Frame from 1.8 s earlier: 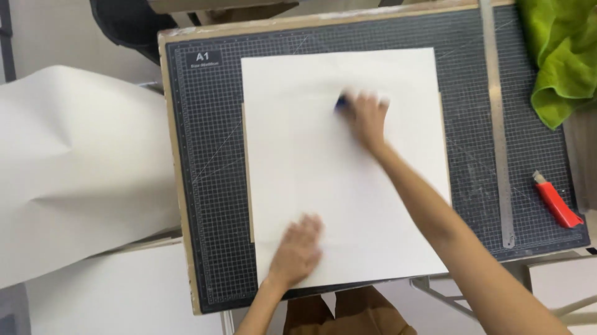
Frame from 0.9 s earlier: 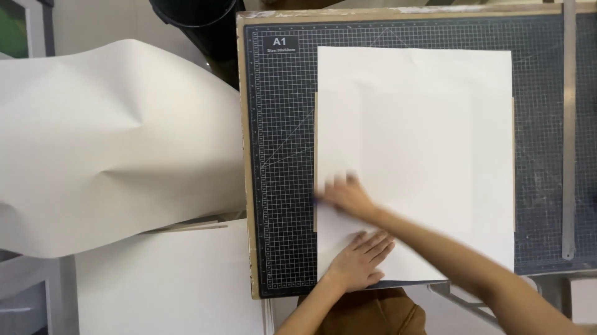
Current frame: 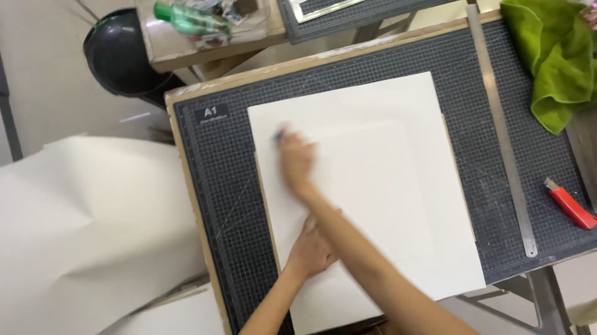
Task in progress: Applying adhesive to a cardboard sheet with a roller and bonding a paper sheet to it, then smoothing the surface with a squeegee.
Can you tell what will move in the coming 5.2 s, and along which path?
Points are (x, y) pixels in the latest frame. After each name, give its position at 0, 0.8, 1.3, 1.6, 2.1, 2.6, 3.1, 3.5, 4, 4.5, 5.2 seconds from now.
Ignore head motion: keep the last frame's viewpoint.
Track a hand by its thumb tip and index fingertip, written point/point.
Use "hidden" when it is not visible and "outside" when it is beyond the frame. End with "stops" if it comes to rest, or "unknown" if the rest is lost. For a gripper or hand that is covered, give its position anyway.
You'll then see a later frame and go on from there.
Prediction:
blue squeegee: (280, 137) (361, 136) (326, 246) (409, 237) (468, 236) (426, 168) (299, 157) (265, 139) (361, 120) (446, 103) (265, 155)
left hand: (342, 252)/(346, 229) (341, 253)/(346, 225) (340, 187)/(349, 171) (345, 200)/(355, 179) (346, 203)/(356, 183) (332, 180)/(312, 159) (330, 177)/(287, 172) (334, 172)/(287, 171) (332, 175)/(286, 172) stops
right hand: (286, 145)/(290, 132) (364, 147)/(367, 132) (328, 259)/(327, 248) (404, 240)/(413, 244) (457, 236)/(478, 233) (429, 170)/(424, 162) (305, 154)/(291, 152) (272, 144)/(253, 132) (369, 123)/(353, 112) (450, 105)/(437, 96) (270, 157)/(259, 152)

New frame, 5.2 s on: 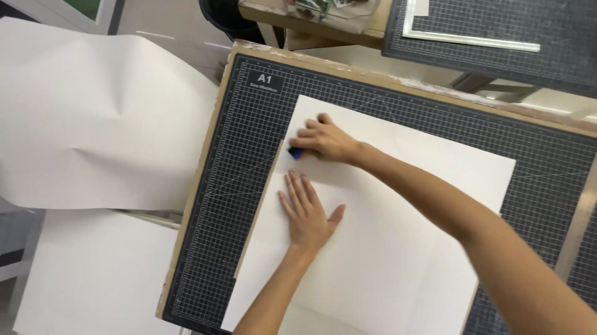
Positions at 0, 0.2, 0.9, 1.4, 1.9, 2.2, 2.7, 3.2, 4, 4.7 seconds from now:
blue squeegee: (296, 152) (259, 134) outside outside outside outside (287, 319) (263, 304) (303, 288) (242, 295)
left hand: (345, 206)/(305, 178) (346, 205)/(304, 177) (352, 224)/(329, 183) (351, 243)/(335, 187) (353, 238)/(334, 184) (352, 237)/(334, 185) (354, 235)/(334, 186) (354, 234)/(333, 185) (270, 295)/(269, 270) outside
right hand: (299, 157)/(292, 146) (261, 141)/(253, 125) outside outside outside outside/(329, 329) (286, 325)/(272, 309) (242, 309)/(237, 306) (298, 289)/(301, 273) (249, 304)/(244, 291)

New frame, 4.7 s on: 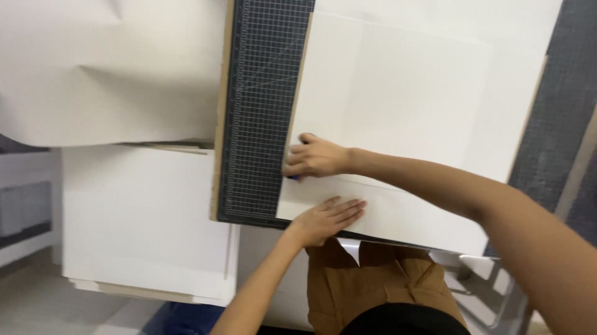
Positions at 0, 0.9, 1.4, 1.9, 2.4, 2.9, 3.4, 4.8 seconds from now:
blue squeegee: (294, 176) (495, 212) (472, 116) (450, 158) (493, 68) (506, 47) (575, 48) (530, 49)
left hand: (321, 232)/(363, 212) (334, 241)/(365, 215) (425, 161)/(429, 132) (424, 161)/(429, 131) (429, 159)/(435, 127) (431, 156)/(437, 124) (430, 154)/(435, 120) (427, 155)/(432, 123)
right hand: (303, 182)/(294, 174) (490, 216)/(480, 204) (475, 121)/(476, 109) (459, 162)/(454, 150) (487, 74)/(501, 54) (507, 47)/(527, 28) (563, 49)/outside (515, 55)/(544, 42)

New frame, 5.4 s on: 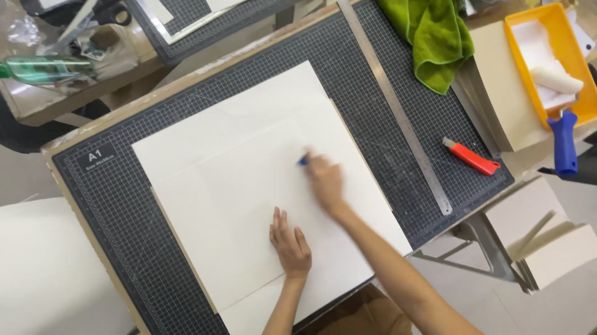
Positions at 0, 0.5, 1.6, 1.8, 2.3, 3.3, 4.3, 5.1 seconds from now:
blue squeegee: (304, 160) (381, 203) (346, 227) (299, 115) (316, 149) (280, 218) (250, 241) (203, 281)
left hand: (296, 230)/(286, 214) (295, 230)/(289, 212) (304, 233)/(307, 214) (303, 233)/(308, 215) (304, 233)/(309, 216) (239, 273)/(223, 259) (225, 295)/(207, 278) (201, 323)/(175, 320)
right hand: (311, 169)/(312, 151) (370, 206)/(382, 191) (353, 217)/(338, 219) (299, 123)/(296, 109) (321, 154)/(315, 145) (291, 215)/(278, 214) (260, 233)/(245, 234) (214, 280)/(213, 277)

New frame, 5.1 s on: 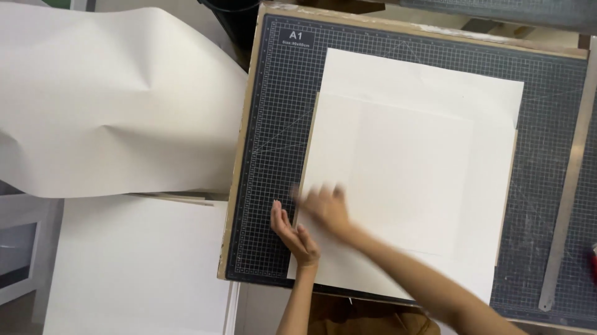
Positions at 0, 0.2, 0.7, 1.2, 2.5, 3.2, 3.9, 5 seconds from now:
blue squeegee: (298, 197) (318, 184) (374, 146) (429, 109) (345, 211) (367, 102) (354, 151) (340, 217)
cardboard sheet covered with white paper: (407, 177) (407, 177) (407, 177) (407, 177) (402, 182) (396, 178) (394, 172) (394, 172)
left hand: (298, 227)/(276, 208) (292, 229)/(268, 213) (299, 225)/(277, 207) (327, 207)/(309, 188) (324, 206)/(318, 183) (319, 205)/(313, 182) (318, 204)/(320, 183) (323, 202)/(322, 182)
right hand: (309, 203)/(308, 200) (305, 193)/(292, 182) (306, 205)/(293, 199) (425, 115)/(436, 104) (340, 219)/(355, 205) (361, 109)/(380, 90) (357, 162)/(353, 151) (348, 222)/(339, 222)

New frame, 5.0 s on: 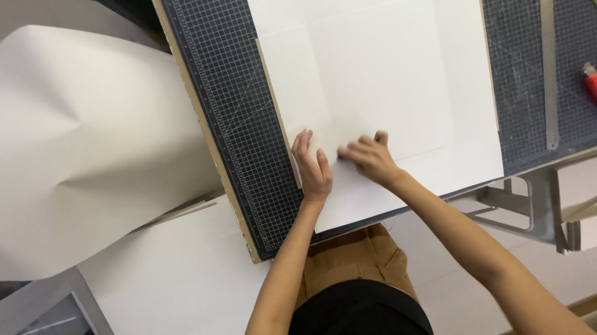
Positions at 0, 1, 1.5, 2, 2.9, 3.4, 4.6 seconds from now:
blue squeegee: (341, 156) (345, 178) (344, 165) (337, 140) (322, 63) (313, 22) (450, 146)
left hand: (319, 151)/(309, 132) (322, 151)/(311, 132) (322, 152)/(310, 134) (320, 152)/(308, 133) (321, 153)/(309, 135) (322, 152)/(310, 133) (495, 108)/(491, 90)
right hand: (351, 158)/(342, 161) (357, 170)/(345, 173) (353, 156)/(342, 156) (344, 133)/(338, 131) (321, 66)/(321, 49) (313, 37)/(314, 18) (450, 158)/(453, 142)

